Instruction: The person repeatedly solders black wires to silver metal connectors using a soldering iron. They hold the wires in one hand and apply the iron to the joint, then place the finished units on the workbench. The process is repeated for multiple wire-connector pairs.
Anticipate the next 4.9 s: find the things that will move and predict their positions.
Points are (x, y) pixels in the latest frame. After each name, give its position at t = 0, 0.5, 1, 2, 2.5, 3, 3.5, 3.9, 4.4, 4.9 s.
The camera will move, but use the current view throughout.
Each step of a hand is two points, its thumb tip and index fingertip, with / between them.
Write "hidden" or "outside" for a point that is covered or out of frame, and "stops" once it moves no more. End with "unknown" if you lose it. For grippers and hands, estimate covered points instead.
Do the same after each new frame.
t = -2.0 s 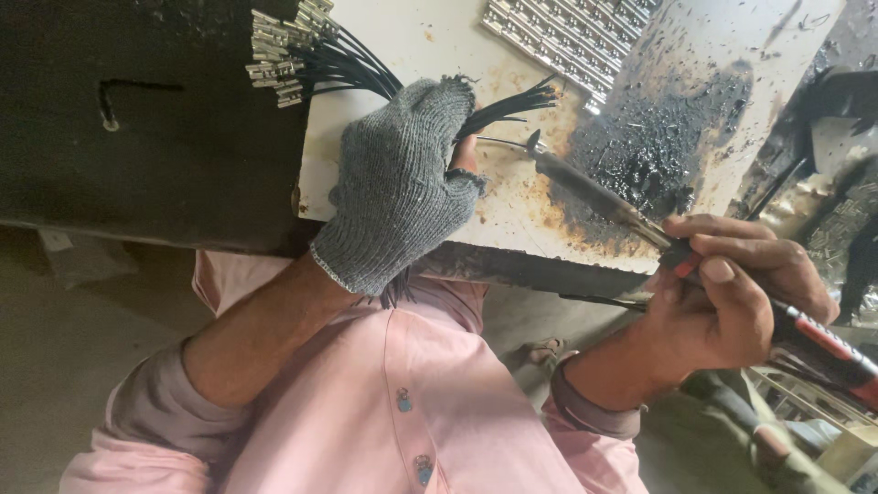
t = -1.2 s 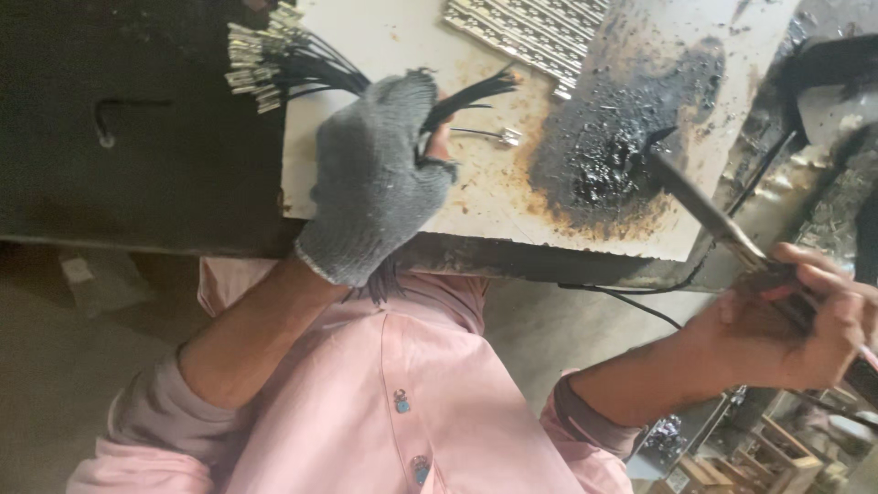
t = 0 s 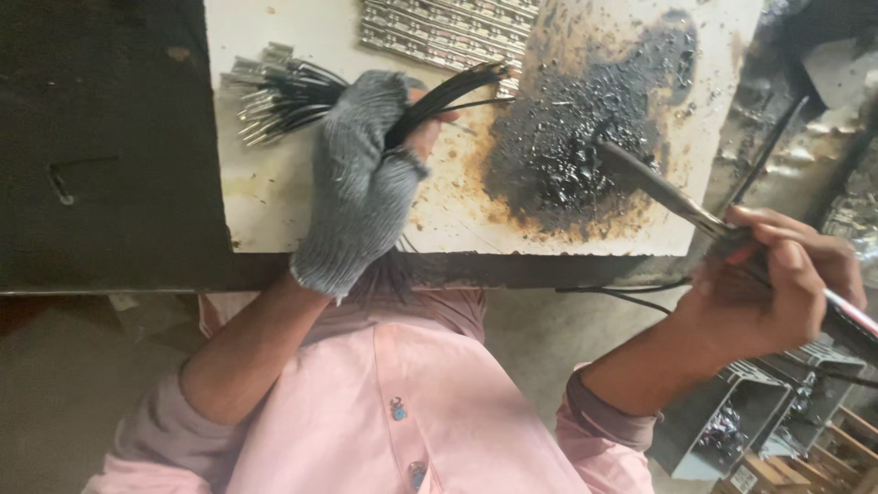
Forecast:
soldering iron with black and red handle: (738, 242) (680, 173) (688, 170) (650, 182) (742, 137) (726, 148) (715, 130) (720, 108) (741, 124) (566, 56)
bundle of black wires with silver connectors: (377, 130) (408, 87) (403, 84) (409, 91) (410, 94) (356, 113) (39, 106) (220, 102) (216, 13) (225, 5)
left hand: (428, 118)/(445, 120) (464, 77)/(462, 70) (461, 81)/(458, 63) (461, 89)/(456, 72) (458, 84)/(454, 83) (423, 104)/(415, 100) (47, 111)/(70, 104) (271, 65)/(286, 76) outside outside
right hand: (806, 253)/(773, 249) (743, 165)/(720, 175) (758, 180)/(730, 173) (671, 171)/(669, 179) (828, 136)/(803, 120) (788, 133)/(769, 147) (777, 107)/(746, 127) (780, 72)/(753, 96) (828, 114)/(781, 128) (626, 32)/(612, 45)

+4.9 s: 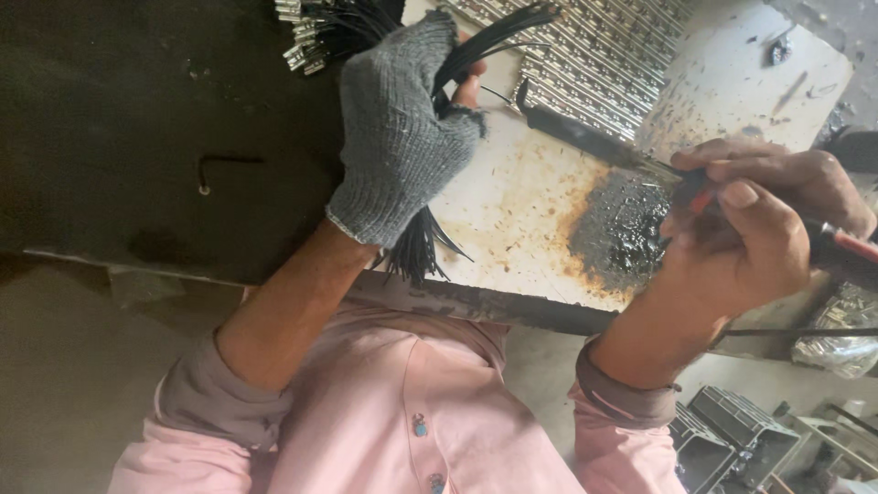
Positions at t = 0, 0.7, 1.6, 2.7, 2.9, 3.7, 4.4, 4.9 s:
soldering iron with black and red handle: (697, 189) (651, 226) (768, 270) (700, 205) (701, 196) (689, 188) (770, 289) (763, 293)
bundle of black wires with silver connectors: (418, 80) (421, 77) (198, 144) (425, 85) (422, 79) (430, 83) (433, 96) (400, 159)
left hand: (475, 74)/(472, 69) (468, 73)/(465, 63) (173, 65)/(208, 60) (490, 70)/(483, 74) (489, 66)/(487, 74) (490, 71)/(483, 73) (472, 82)/(478, 84) (448, 161)/(445, 163)
right hand: (757, 191)/(737, 192) (668, 202)/(657, 217) (816, 278)/(808, 270) (724, 200)/(721, 205) (749, 198)/(739, 207) (741, 169)/(732, 177) (821, 307)/(805, 297) (807, 303)/(795, 295)

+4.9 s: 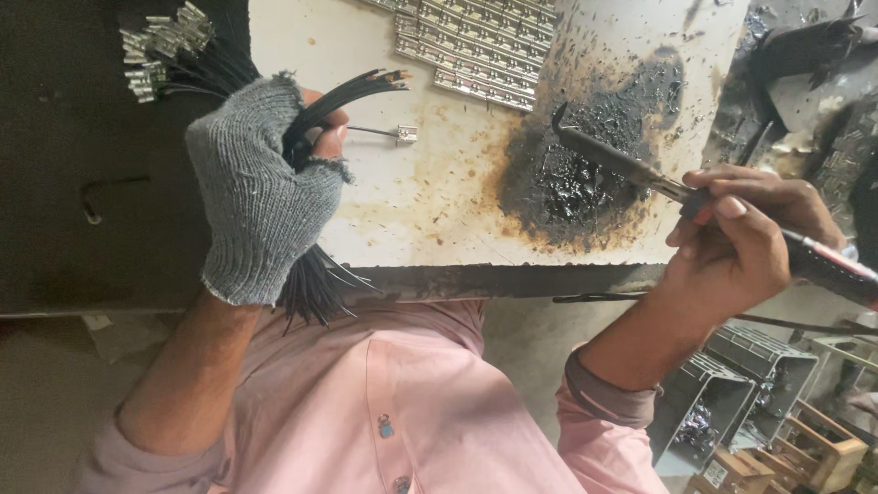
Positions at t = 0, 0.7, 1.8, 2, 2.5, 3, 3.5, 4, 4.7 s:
soldering iron with black and red handle: (702, 204) (708, 176) (582, 179) (578, 177) (566, 195) (577, 185) (712, 240) (695, 240) (705, 232)
bundle of black wires with silver connectors: (281, 134) (281, 140) (287, 129) (291, 128) (289, 128) (288, 128) (283, 133) (118, 275) (281, 167)
left hand: (336, 128)/(333, 130) (342, 128)/(333, 130) (344, 117)/(330, 109) (346, 114)/(331, 100) (339, 125)/(325, 85) (341, 131)/(326, 111) (329, 130)/(326, 120) (160, 169)/(156, 172) (330, 150)/(345, 152)
right hand: (746, 204)/(734, 199) (749, 151)/(732, 154) (626, 168)/(610, 186) (613, 163)/(599, 168) (591, 181)/(603, 187) (606, 163)/(596, 169) (767, 266)/(749, 254) (729, 245)/(716, 245) (749, 231)/(738, 223)

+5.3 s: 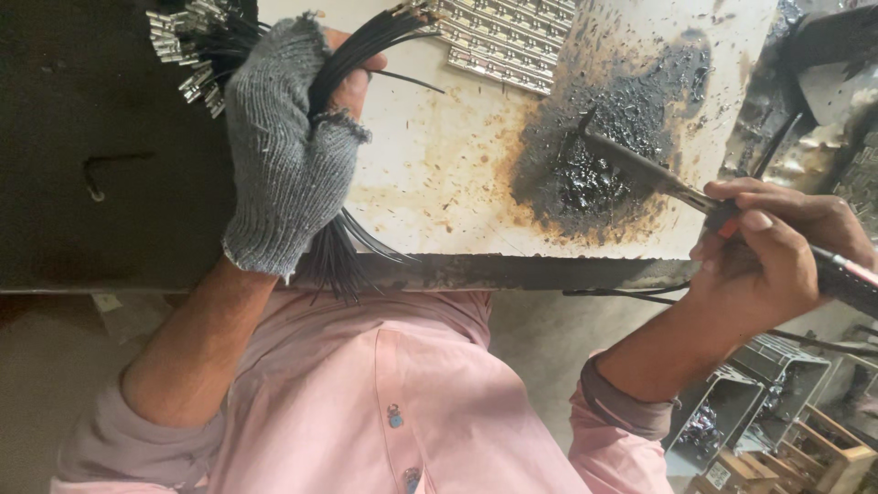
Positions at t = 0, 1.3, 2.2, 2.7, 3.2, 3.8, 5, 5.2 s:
soldering iron with black and red handle: (727, 218) (626, 94) (738, 274) (731, 274) (717, 283) (728, 261) (660, 107) (727, 141)
bundle of black wires with silver connectors: (305, 103) (332, 32) (296, 85) (224, 183) (324, 153) (334, 90) (360, 54) (359, 53)
left hand: (357, 64)/(373, 76) (389, 12)/(374, 5) (348, 64)/(355, 64) (256, 174)/(258, 173) (373, 132)/(384, 128) (405, 56)/(401, 60) (416, 47)/(405, 18) (415, 48)/(406, 20)
right hand: (765, 221)/(759, 230) (670, 64)/(656, 81) (792, 286)/(770, 279) (767, 278)/(758, 270) (744, 280)/(738, 275) (778, 275)/(761, 272) (701, 95)/(688, 103) (790, 146)/(763, 146)

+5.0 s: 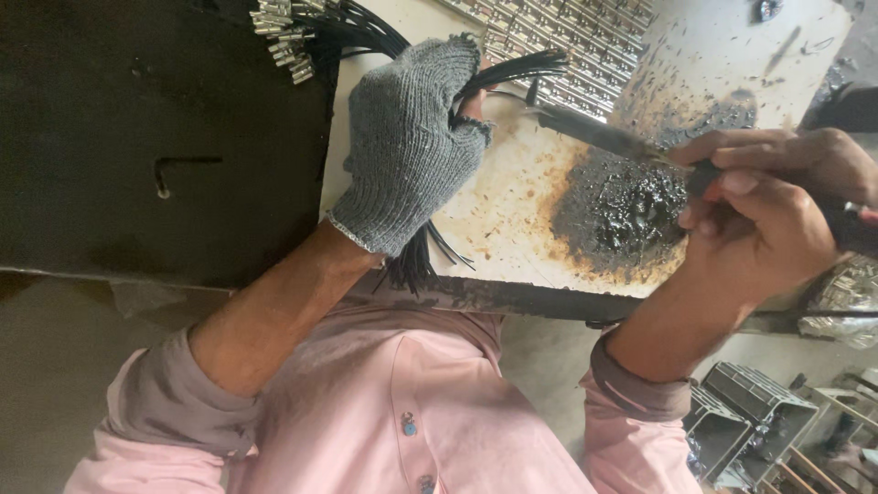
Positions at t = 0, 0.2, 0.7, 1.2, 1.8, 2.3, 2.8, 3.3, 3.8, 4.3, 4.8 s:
soldering iron with black and red handle: (707, 178) (764, 215) (755, 333) (738, 333) (753, 298) (730, 224) (708, 209) (809, 249) (746, 321) (746, 323) (685, 160)
bundle of black wires with silver connectors: (428, 96) (427, 95) (360, 156) (327, 220) (420, 150) (441, 109) (442, 106) (445, 112) (223, 161) (348, 146) (384, 54)
left hand: (482, 95)/(476, 68) (480, 96)/(477, 70) (412, 142)/(408, 141) (362, 214)/(364, 208) (472, 137)/(489, 139) (504, 103)/(501, 93) (498, 103)/(494, 93) (492, 109)/(491, 97) (270, 122)/(283, 104) (397, 138)/(398, 144) (446, 35)/(446, 33)
right hand: (748, 174)/(734, 180) (825, 230)/(799, 226) (803, 356)/(783, 341) (762, 326)/(761, 320) (789, 302)/(774, 304) (780, 236)/(761, 248) (738, 198)/(727, 211) outside/(862, 255) (787, 326)/(772, 319) (803, 337)/(790, 335) (735, 161)/(710, 174)

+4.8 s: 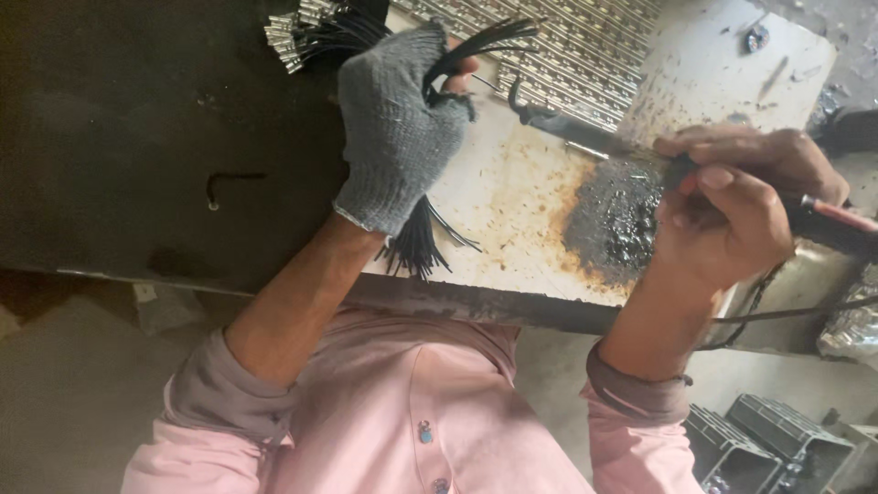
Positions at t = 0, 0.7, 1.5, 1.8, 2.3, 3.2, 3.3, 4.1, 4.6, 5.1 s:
soldering iron with black and red handle: (686, 172) (666, 121) (756, 329) (755, 327) (754, 328) (677, 114) (673, 111) (842, 264) (748, 343) (745, 345)
bundle of black wires with silver connectors: (412, 82) (419, 81) (254, 148) (280, 180) (374, 154) (411, 52) (410, 53) (409, 52) (262, 132) (337, 203)
left hand: (467, 66)/(467, 65) (461, 71)/(458, 63) (298, 135)/(313, 125) (298, 163)/(297, 161) (414, 134)/(419, 131) (457, 47)/(439, 47) (453, 50)/(439, 49) (441, 38)/(436, 50) (303, 129)/(306, 135) (371, 191)/(372, 196)
right hand: (732, 172)/(710, 184) (711, 93)/(690, 119) (800, 340)/(783, 331) (797, 336)/(778, 334) (795, 336)/(774, 341) (725, 80)/(724, 97) (701, 93)/(711, 105) outside (791, 356)/(771, 360) (784, 355)/(774, 354)

